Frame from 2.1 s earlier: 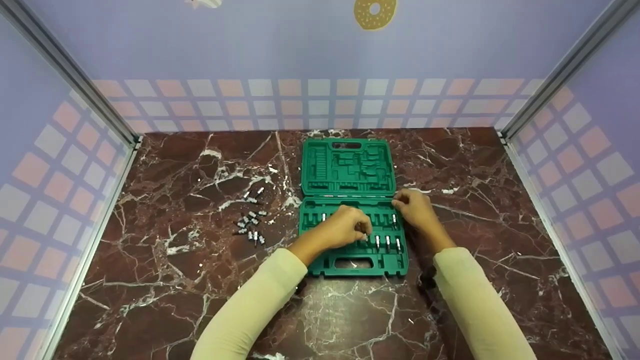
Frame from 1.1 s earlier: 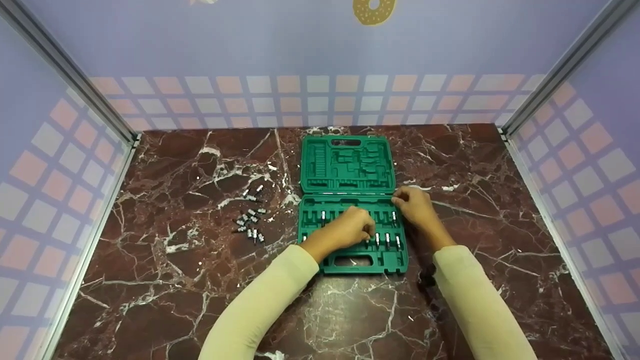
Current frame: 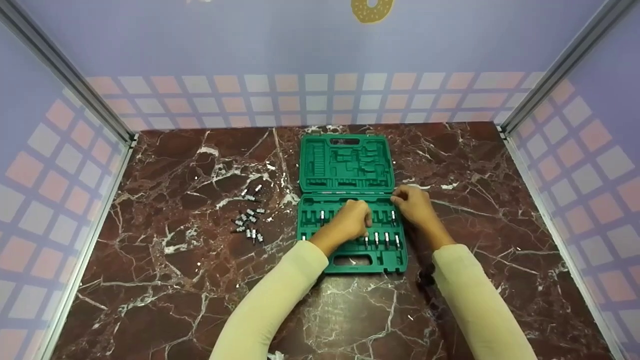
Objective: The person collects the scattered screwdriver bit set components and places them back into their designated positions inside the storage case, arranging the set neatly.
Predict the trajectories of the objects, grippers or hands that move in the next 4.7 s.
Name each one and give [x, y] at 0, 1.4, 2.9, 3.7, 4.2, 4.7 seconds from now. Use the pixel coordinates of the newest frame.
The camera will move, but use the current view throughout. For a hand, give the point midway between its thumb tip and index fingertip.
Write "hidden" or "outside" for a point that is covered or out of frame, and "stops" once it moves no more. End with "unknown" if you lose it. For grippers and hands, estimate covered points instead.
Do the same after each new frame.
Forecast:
left hand: [367, 227] [351, 212] [260, 187] [240, 186] stops

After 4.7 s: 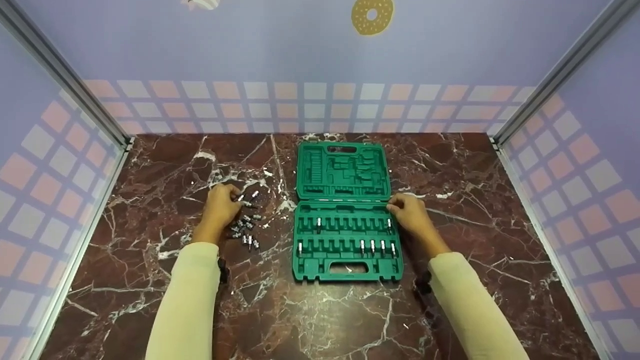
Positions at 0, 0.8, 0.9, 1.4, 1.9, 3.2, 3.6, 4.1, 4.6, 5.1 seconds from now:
silver socket with black bit: [240, 197] [240, 195] [239, 195] [241, 191] [248, 191] [298, 211] [320, 221] [342, 236] [350, 242] [352, 246]
left hand: [237, 195] [236, 193] [235, 192] [238, 188] [247, 189] [297, 207] [319, 216] [343, 231] [348, 237] [353, 241]

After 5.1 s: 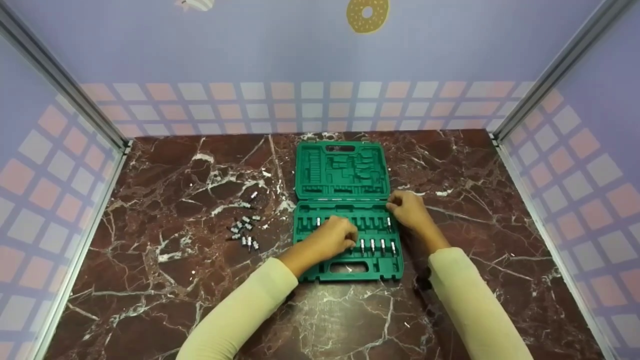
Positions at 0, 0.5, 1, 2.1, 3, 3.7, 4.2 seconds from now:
left hand: [352, 240] [354, 235] [353, 233] [345, 224] [288, 201] [259, 188] [252, 187]

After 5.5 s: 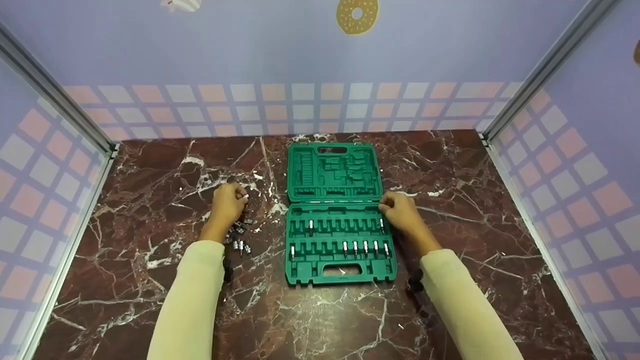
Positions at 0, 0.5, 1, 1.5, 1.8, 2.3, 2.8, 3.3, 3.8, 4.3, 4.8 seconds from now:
silver socket with black bit: [245, 197] [247, 194] [257, 194] [270, 201] [279, 204] [297, 212] [316, 225] [327, 235] [333, 243] [335, 247] [335, 249]
left hand: [242, 193] [245, 190] [255, 189] [266, 195] [275, 200] [296, 210] [313, 223] [325, 233] [331, 241] stops

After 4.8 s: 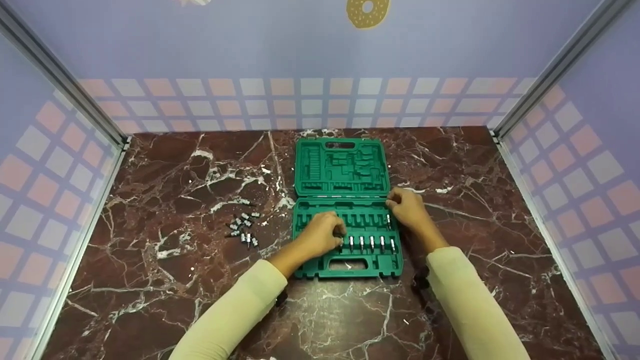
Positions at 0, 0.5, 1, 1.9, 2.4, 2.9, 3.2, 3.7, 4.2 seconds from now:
left hand: [341, 234] [341, 233] [342, 231] [341, 229] [332, 219] [315, 211] [301, 207] [274, 202] [257, 199]

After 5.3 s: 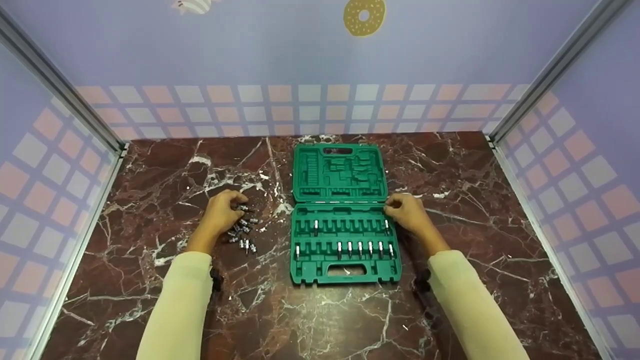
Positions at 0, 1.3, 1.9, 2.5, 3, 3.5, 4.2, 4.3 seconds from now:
silver socket with black bit: [244, 208] [245, 206] [250, 206] [269, 211] [288, 218] [306, 228] [322, 245] [324, 245]
left hand: [241, 203] [245, 202] [250, 202] [272, 208] [288, 214] [306, 222] [323, 237] [324, 239]

